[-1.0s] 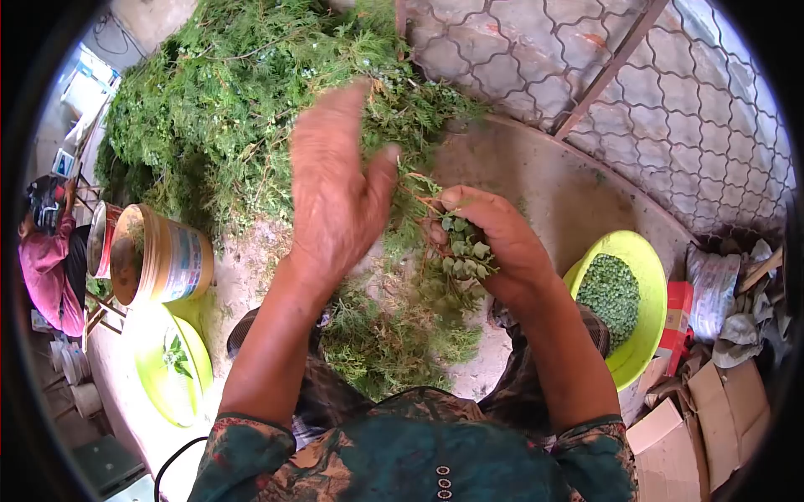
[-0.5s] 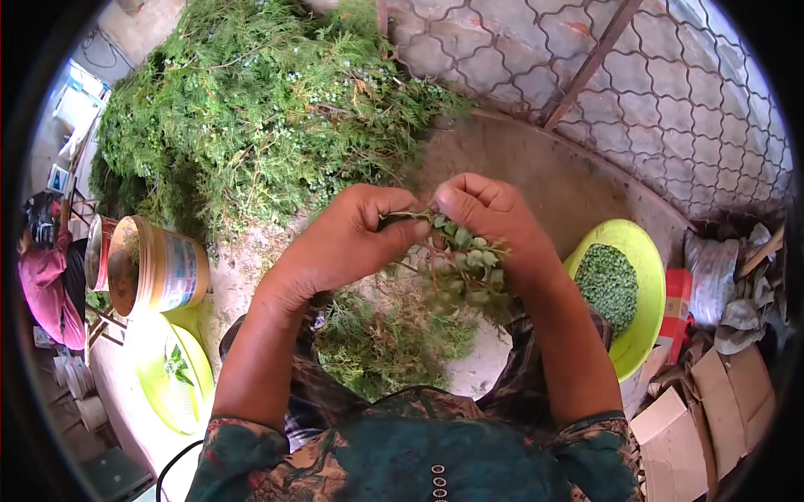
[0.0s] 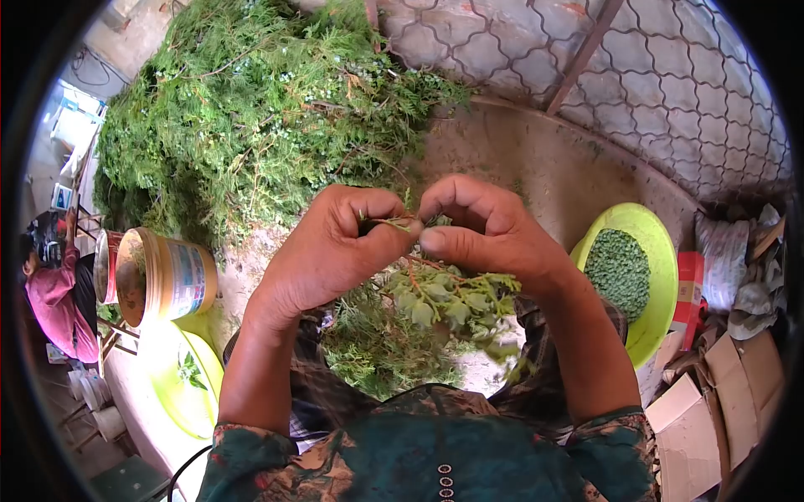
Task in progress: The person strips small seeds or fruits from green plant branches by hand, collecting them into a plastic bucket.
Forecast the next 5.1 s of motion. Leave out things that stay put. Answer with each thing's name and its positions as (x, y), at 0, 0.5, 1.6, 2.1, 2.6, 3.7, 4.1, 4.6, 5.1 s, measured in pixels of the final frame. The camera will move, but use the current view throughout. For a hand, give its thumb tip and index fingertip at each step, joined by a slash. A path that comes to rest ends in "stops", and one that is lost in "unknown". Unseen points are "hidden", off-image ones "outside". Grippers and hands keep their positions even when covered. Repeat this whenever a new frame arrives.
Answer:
green cypress sprig with seed cones: (446, 291) (452, 304) (460, 206) (466, 210) (468, 225) (485, 243) (456, 260) (461, 276) (444, 223)
left hand: (413, 236)/(395, 253) (409, 249)/(409, 258) (426, 215)/(429, 208) (447, 231)/(461, 213) (450, 236)/(448, 246) (464, 234)/(471, 227) (426, 249)/(436, 244) (440, 263)/(440, 253) (442, 226)/(444, 220)
right hand: (428, 242)/(427, 220) (440, 249)/(439, 238) (660, 278)/(676, 266) (482, 252)/(499, 198) (493, 258)/(503, 228) (539, 233)/(536, 192) (533, 204)/(528, 203) (486, 214)/(479, 222) (468, 231)/(463, 221)

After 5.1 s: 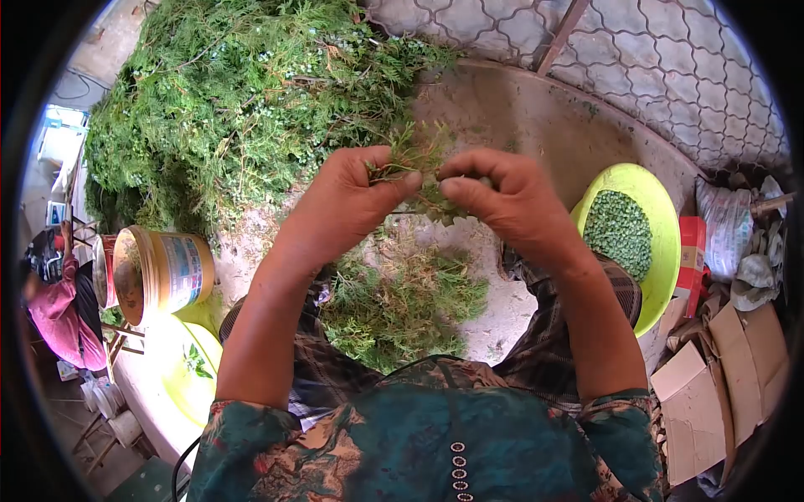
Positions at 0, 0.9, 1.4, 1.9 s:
green cypress sprig with seed cones: (425, 182) (431, 199) (435, 215) (410, 172)
left hand: (423, 185)/(425, 180) (409, 205)/(406, 192) (413, 208)/(406, 195) (385, 164)/(380, 175)
right hand: (450, 188)/(446, 179) (494, 129)/(462, 163) (441, 206)/(443, 201) (656, 173)/(663, 155)

